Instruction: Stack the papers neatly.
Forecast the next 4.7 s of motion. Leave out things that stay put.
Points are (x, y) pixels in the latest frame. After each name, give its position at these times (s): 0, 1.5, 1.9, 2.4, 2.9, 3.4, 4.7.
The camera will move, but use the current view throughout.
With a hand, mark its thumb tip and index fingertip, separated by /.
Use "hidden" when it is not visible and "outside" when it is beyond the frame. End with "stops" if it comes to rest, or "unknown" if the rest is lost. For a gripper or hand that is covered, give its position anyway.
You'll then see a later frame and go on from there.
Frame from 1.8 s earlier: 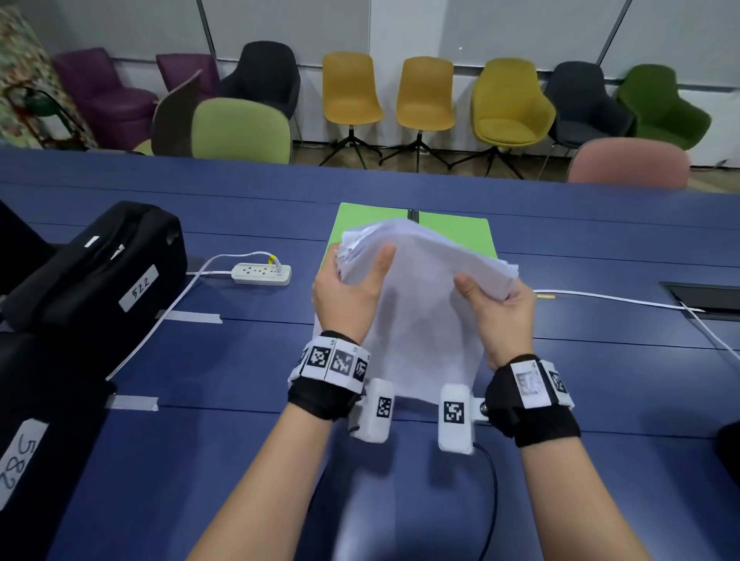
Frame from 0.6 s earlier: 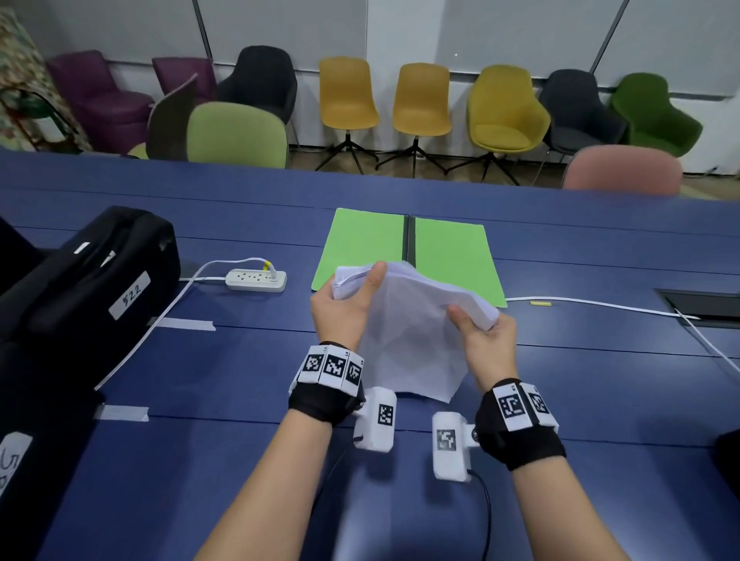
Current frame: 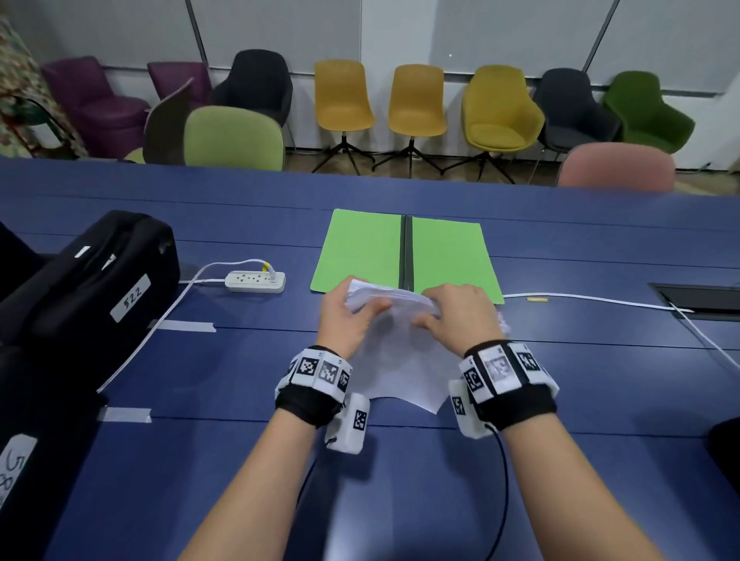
stack of white papers: (402, 345) (402, 355) (404, 353) (401, 356) (400, 357) (407, 359) (397, 362)
left hand: (394, 298)/(378, 295) (349, 309)/(312, 310) (341, 315)/(335, 314) (335, 308)/(317, 314) (337, 328)/(316, 310) (380, 326)/(334, 313) (333, 318)/(317, 308)
right hand: (415, 310)/(426, 311) (468, 334)/(467, 335) (466, 336)/(470, 333) (468, 338)/(471, 336) (463, 342)/(475, 337) (448, 365)/(457, 356) (457, 359)/(462, 344)

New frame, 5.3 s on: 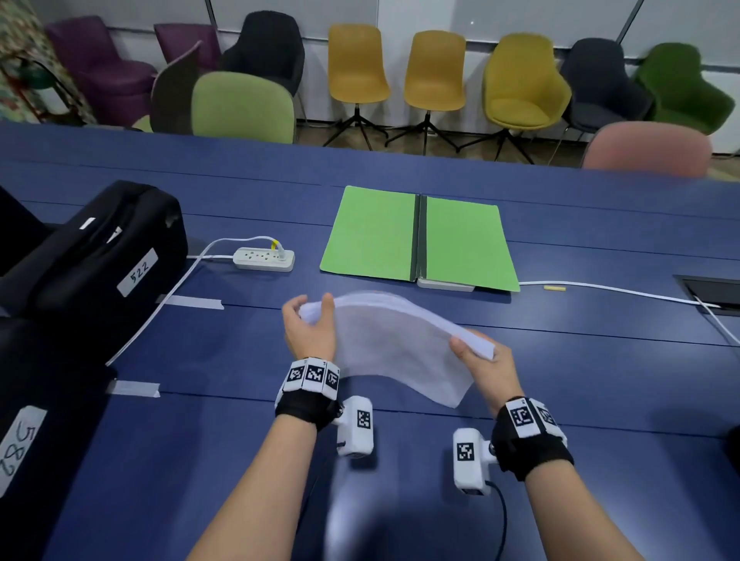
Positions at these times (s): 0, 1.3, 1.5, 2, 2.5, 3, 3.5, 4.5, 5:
stack of white papers: (397, 344) (413, 291) (411, 351) (414, 351) (414, 341) (415, 346) (411, 325) (400, 361) (409, 331)
left hand: (326, 290)/(310, 295) (351, 251)/(340, 234) (382, 306)/(370, 302) (375, 291)/(379, 306) (378, 266)/(379, 299) (417, 299)/(390, 312) (327, 316)/(317, 322) (348, 331)/(336, 325) (352, 307)/(333, 310)
right hand: (453, 339)/(454, 332) (472, 290)/(468, 290) (450, 323)/(442, 324) (465, 304)/(449, 307) (467, 284)/(446, 287) (440, 323)/(448, 306) (488, 316)/(483, 315) (454, 352)/(467, 361) (457, 324)/(454, 334)

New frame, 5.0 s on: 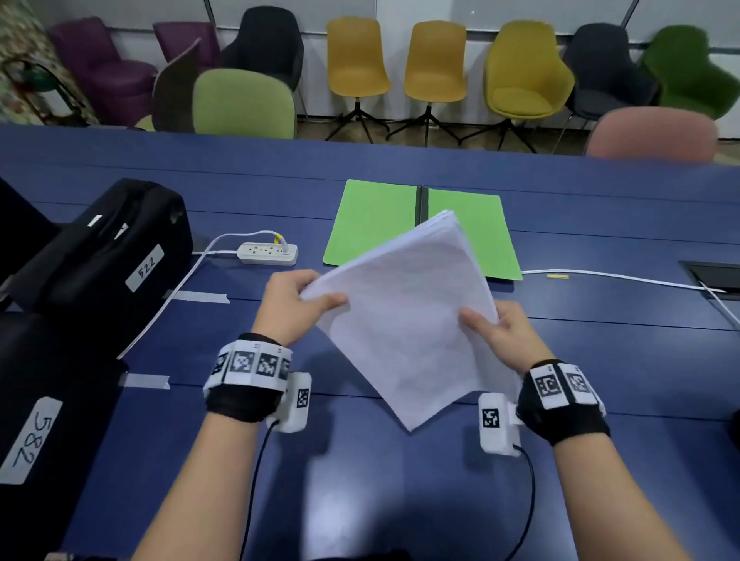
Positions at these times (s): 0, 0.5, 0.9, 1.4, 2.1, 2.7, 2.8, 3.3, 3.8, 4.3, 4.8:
stack of white papers: (410, 318) (415, 326) (407, 319) (416, 324) (423, 326) (405, 333) (406, 333) (410, 319) (413, 328) (414, 321) (432, 322)
left hand: (354, 295)/(336, 298) (376, 281)/(376, 296) (366, 256)/(349, 294) (390, 294)/(384, 285) (393, 320)/(371, 321) (345, 317)/(346, 309) (346, 313)/(348, 308) (364, 294)/(360, 288) (382, 302)/(380, 285) (373, 266)/(361, 297) (404, 324)/(400, 329)
right hand: (458, 311)/(455, 320) (455, 297)/(448, 302) (435, 299)/(437, 283) (451, 289)/(447, 282) (445, 292)/(443, 293) (462, 329)/(460, 317) (466, 322)/(462, 312) (448, 296)/(448, 303) (456, 304)/(448, 291) (442, 291)/(443, 284) (456, 311)/(460, 316)

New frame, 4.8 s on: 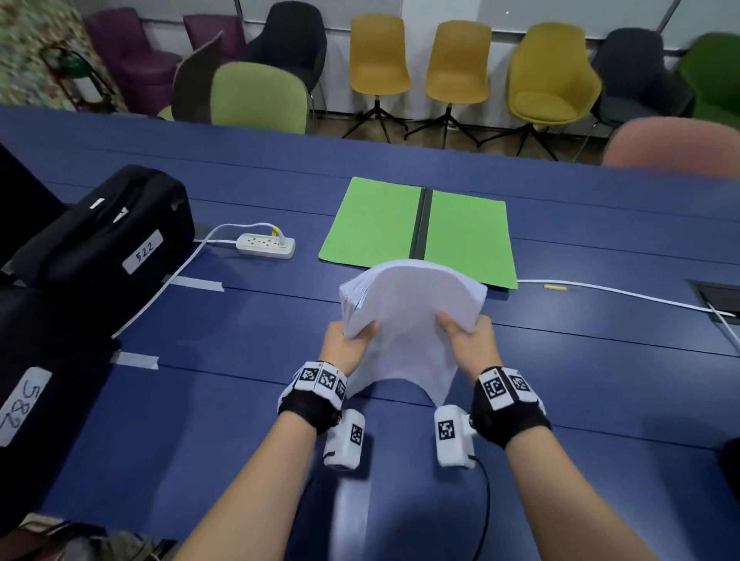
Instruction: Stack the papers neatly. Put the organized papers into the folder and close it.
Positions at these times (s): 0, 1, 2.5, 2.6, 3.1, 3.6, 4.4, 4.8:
stack of white papers: (408, 324) (348, 349) (367, 364) (374, 367) (410, 375) (429, 396) (407, 395) (417, 408)
green folder with black spine: (421, 231) (421, 231) (361, 385) (358, 392) (341, 396) (357, 393) (331, 382) (380, 398)
left hand: (380, 324)/(376, 329) (317, 355)/(306, 351) (335, 370)/(319, 367) (339, 372)/(324, 368) (374, 379)/(365, 378) (265, 425)/(209, 386) (275, 355)/(268, 345) (379, 379)/(385, 374)
right hand: (433, 314)/(437, 320) (473, 290)/(469, 296) (496, 465)/(506, 475) (490, 472)/(506, 482) (437, 379)/(441, 373) (464, 396)/(466, 389) (434, 373)/(459, 358) (383, 333)/(391, 337)

